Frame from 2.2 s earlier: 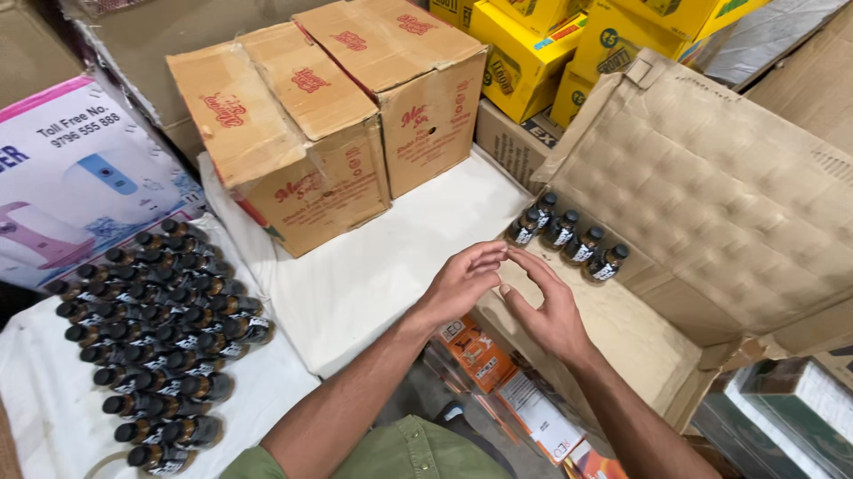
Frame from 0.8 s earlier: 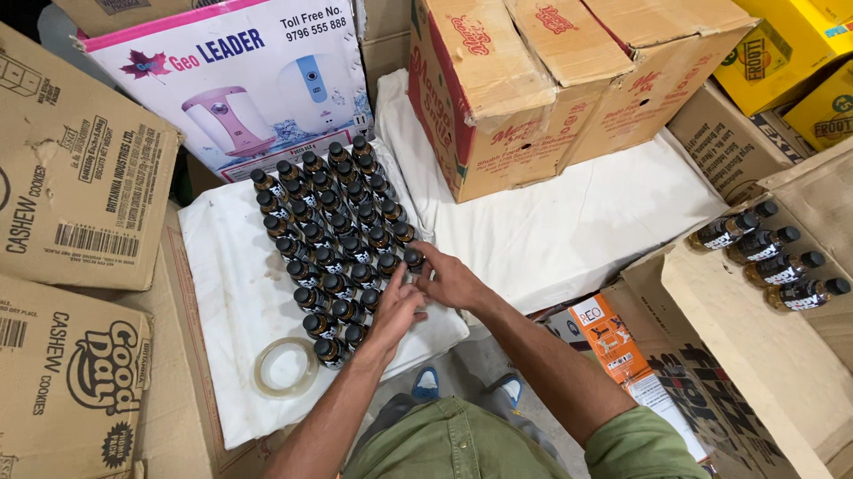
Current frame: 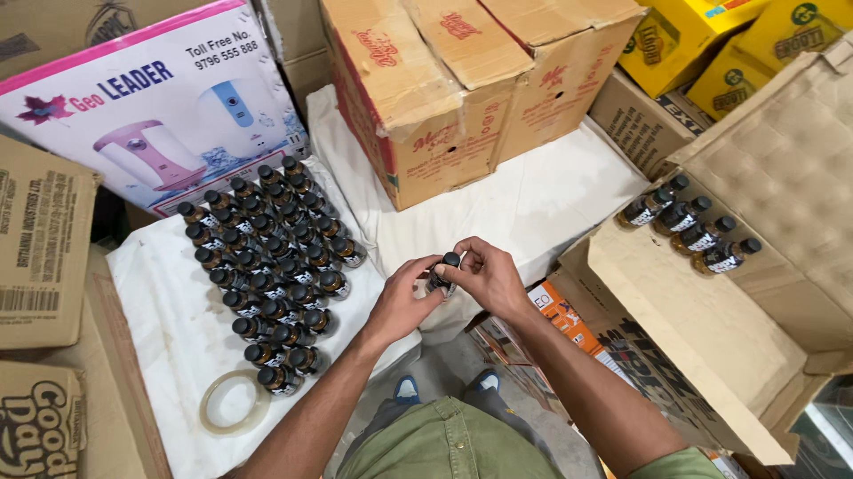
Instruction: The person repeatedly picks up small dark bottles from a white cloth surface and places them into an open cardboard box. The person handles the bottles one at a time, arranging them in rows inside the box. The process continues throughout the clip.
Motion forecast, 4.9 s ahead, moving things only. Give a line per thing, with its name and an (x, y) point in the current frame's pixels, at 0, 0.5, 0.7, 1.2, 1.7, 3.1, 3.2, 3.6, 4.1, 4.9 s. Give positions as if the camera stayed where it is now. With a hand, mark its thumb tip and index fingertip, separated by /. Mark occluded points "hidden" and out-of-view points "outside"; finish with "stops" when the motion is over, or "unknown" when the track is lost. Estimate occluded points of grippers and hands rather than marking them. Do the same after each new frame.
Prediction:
small dark bottle with black cap: (444, 271) (613, 259) (683, 262) (768, 283) (758, 277) (746, 279) stops
left hand: (442, 291)/(443, 253) (618, 278)/(620, 232) (687, 274)/(691, 227) (769, 241)/(741, 259) (752, 238)/(732, 268) (644, 249)/(645, 226) (611, 249)/(613, 227) (492, 270)/(489, 241) (386, 291)/(378, 263) (331, 260)/(326, 233)
right hand: (441, 271)/(454, 259) (611, 253)/(619, 235) (696, 255)/(702, 236) (791, 281)/(796, 270) (777, 274)/(788, 263) (722, 240)/(726, 225) (694, 234)/(700, 214) (555, 236)/(557, 199) (416, 269)/(408, 237) (349, 254)/(340, 226)

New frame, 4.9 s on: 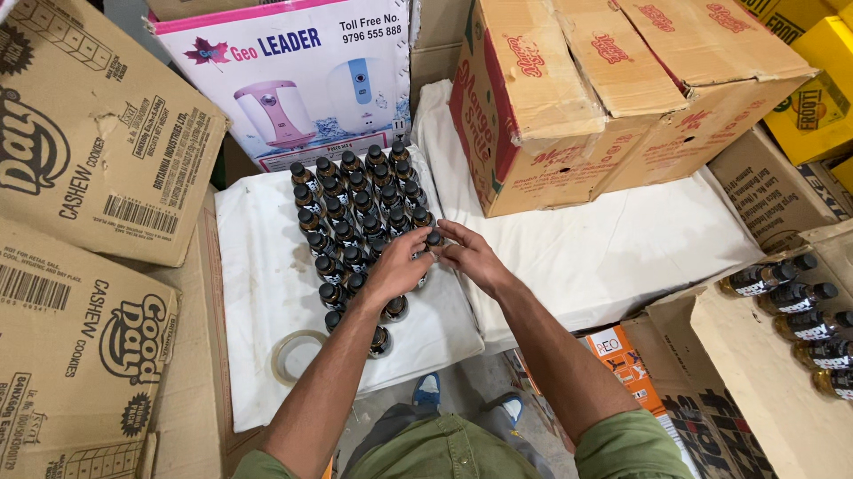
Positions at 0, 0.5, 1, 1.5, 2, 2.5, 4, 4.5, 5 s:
small dark bottle with black cap: (435, 245) (481, 246) (623, 279) (785, 346) (819, 415) outside outside stops
left hand: (432, 253)/(429, 224) (479, 242)/(490, 219) (643, 304)/(655, 262) (838, 382)/outside outside outside (832, 375)/(852, 359) (655, 329)/(674, 301) (470, 299)/(477, 264)
right hand: (445, 250)/(439, 221) (487, 236)/(492, 223) (678, 270)/(679, 254) outside outside outside outside (712, 353)/(714, 296) (518, 326)/(514, 279)

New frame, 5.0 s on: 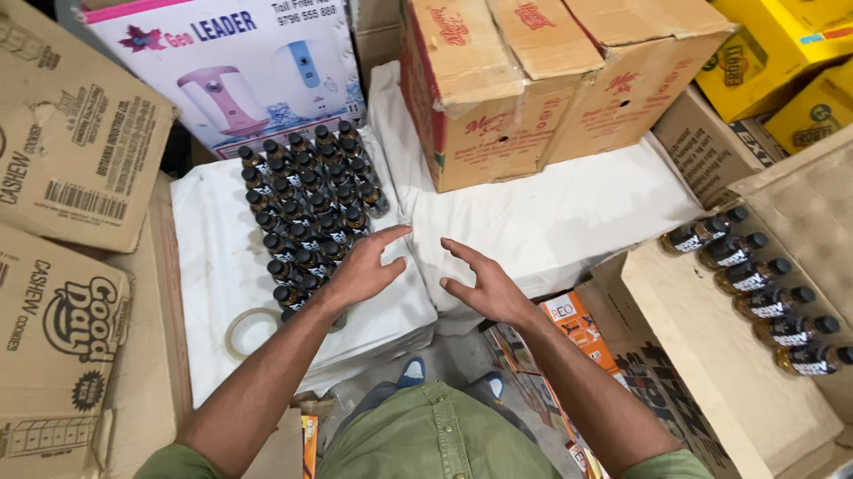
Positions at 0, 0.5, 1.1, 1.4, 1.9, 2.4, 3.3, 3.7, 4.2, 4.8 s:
small dark bottle with black cap: (364, 249) (366, 248) (397, 242) (466, 234) (617, 287) (807, 387) (817, 392) (818, 394) (833, 397) (829, 387)
left hand: (402, 261)/(411, 229) (346, 258)/(350, 229) (377, 259)/(381, 223) (456, 256)/(457, 216) (610, 303)/(634, 259) (845, 399)/outside outside/(850, 397) outside/(833, 391) outside/(840, 379) (675, 222)/(673, 219)
right hand: (445, 283)/(444, 240) (364, 256)/(364, 221) (385, 233)/(382, 213) (450, 211)/(462, 189) (645, 291)/(653, 259) outside outside outside outside (780, 280)/(791, 265)

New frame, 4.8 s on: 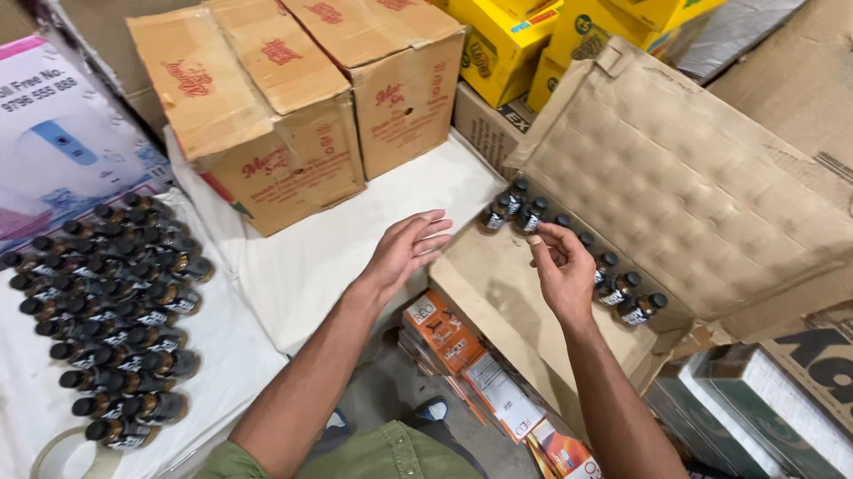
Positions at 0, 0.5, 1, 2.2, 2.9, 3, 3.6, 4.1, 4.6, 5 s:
small dark bottle with black cap: (175, 297) (175, 297) (166, 297) (207, 289) (376, 272) (410, 272) (585, 296) (668, 332) (674, 332) (667, 335)
left hand: (429, 216)/(441, 211) (262, 303)/(267, 286) (127, 319)/(129, 297) (124, 279)/(157, 273) (339, 296)/(349, 259) (378, 297)/(387, 259) (577, 323)/(583, 276) (652, 333)/(657, 313) (665, 322)/(653, 337) (655, 320)/(645, 337)
right hand: (534, 240)/(538, 224) (324, 283)/(323, 264) (186, 307)/(193, 277) (146, 275)/(173, 267) (346, 251)/(355, 250) (390, 255)/(399, 252) (599, 289)/(612, 274) (689, 334)/(705, 318) stops

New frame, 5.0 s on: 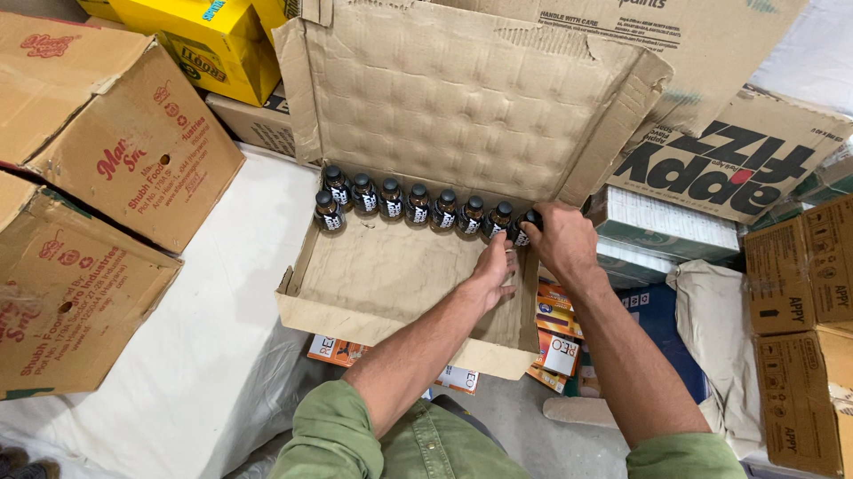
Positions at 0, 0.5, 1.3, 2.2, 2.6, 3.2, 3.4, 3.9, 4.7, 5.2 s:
small dark bottle with black cap: (13, 476) (13, 476) (13, 476) (13, 476) (13, 476) (14, 471) (12, 473) (60, 450) (171, 365) (308, 245)
left hand: (501, 229)/(508, 242) (497, 224)/(504, 240) (408, 258)/(416, 232) outside/(82, 466) outside outside outside outside (86, 452)/(64, 406) (254, 300)/(242, 254)
right hand: (528, 227)/(535, 209) (528, 228)/(539, 215) (455, 240)/(453, 209) (131, 452)/(114, 405) outside outside outside outside (8, 450)/(14, 411) (238, 279)/(229, 244)

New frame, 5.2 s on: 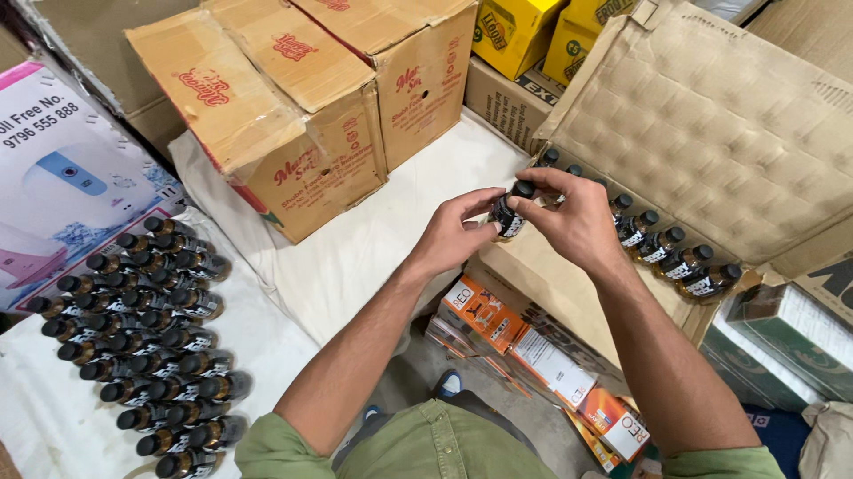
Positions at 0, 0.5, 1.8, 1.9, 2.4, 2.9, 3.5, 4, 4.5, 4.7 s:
small dark bottle with black cap: (512, 210) (554, 202) stops
small dark bottle with black cap: (224, 387) (224, 387) (224, 387) (224, 387) (224, 387) (224, 387) (221, 384) (233, 376) (289, 311) (336, 279)
left hand: (502, 228)/(506, 188) (560, 175)/(546, 194) (563, 178)/(551, 182) (564, 184)/(547, 179) (433, 240)/(443, 225) (258, 349)/(262, 325) (177, 416)/(176, 388) (179, 400)/(188, 379) (247, 349)/(251, 320) (303, 323)/(302, 286)
right hand: (514, 204)/(519, 173) (568, 194)/(569, 174) (573, 172)/(574, 158) (578, 165)/(579, 150) (455, 236)/(448, 196) (298, 340)/(289, 314) (204, 404)/(192, 378) (204, 400)/(199, 377) (269, 320)/(266, 304) (325, 279)/(322, 263)

